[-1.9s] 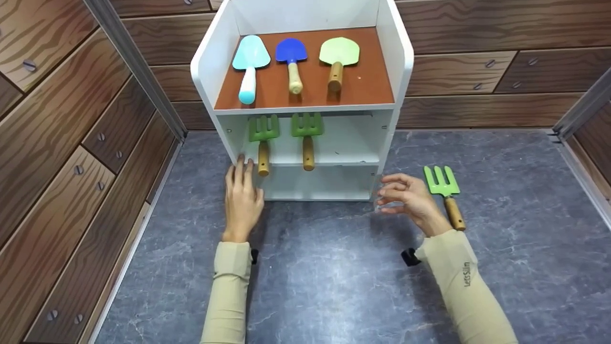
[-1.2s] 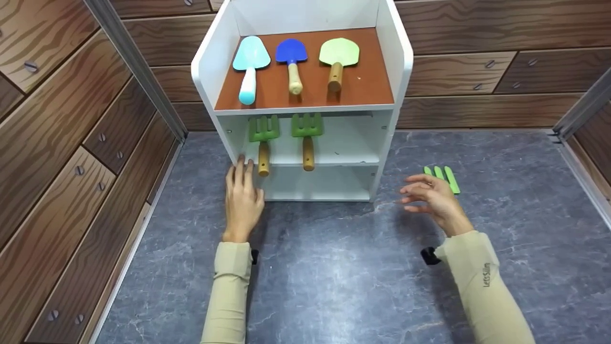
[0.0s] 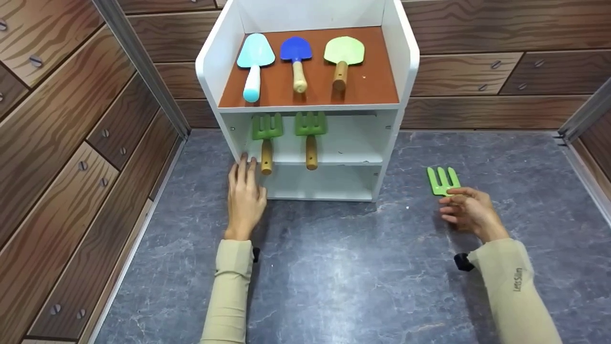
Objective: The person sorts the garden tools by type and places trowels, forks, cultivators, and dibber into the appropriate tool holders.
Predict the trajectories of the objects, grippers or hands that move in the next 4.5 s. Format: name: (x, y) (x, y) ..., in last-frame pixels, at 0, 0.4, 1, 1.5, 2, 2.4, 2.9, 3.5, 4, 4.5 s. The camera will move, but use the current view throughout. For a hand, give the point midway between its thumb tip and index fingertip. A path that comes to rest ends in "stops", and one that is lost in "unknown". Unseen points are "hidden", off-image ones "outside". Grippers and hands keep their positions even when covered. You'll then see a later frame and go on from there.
right hand: (450, 198) (458, 199) (468, 199) (463, 208) (460, 210) (461, 211) (453, 212) (450, 208) (449, 204) (448, 202)

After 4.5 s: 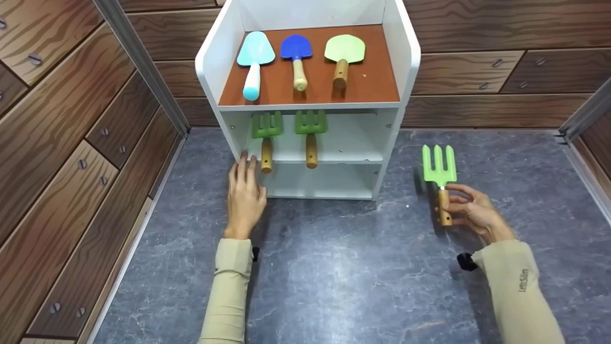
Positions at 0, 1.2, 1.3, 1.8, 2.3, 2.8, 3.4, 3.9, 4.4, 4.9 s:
green garden fork with wooden handle: (441, 185) (426, 190) (425, 190) (417, 190) (406, 191) (395, 194) (386, 190) (372, 179) (359, 164) (355, 152)
right hand: (448, 201) (434, 207) (432, 208) (425, 211) (416, 212) (406, 213) (399, 209) (387, 198) (374, 183) (366, 172)

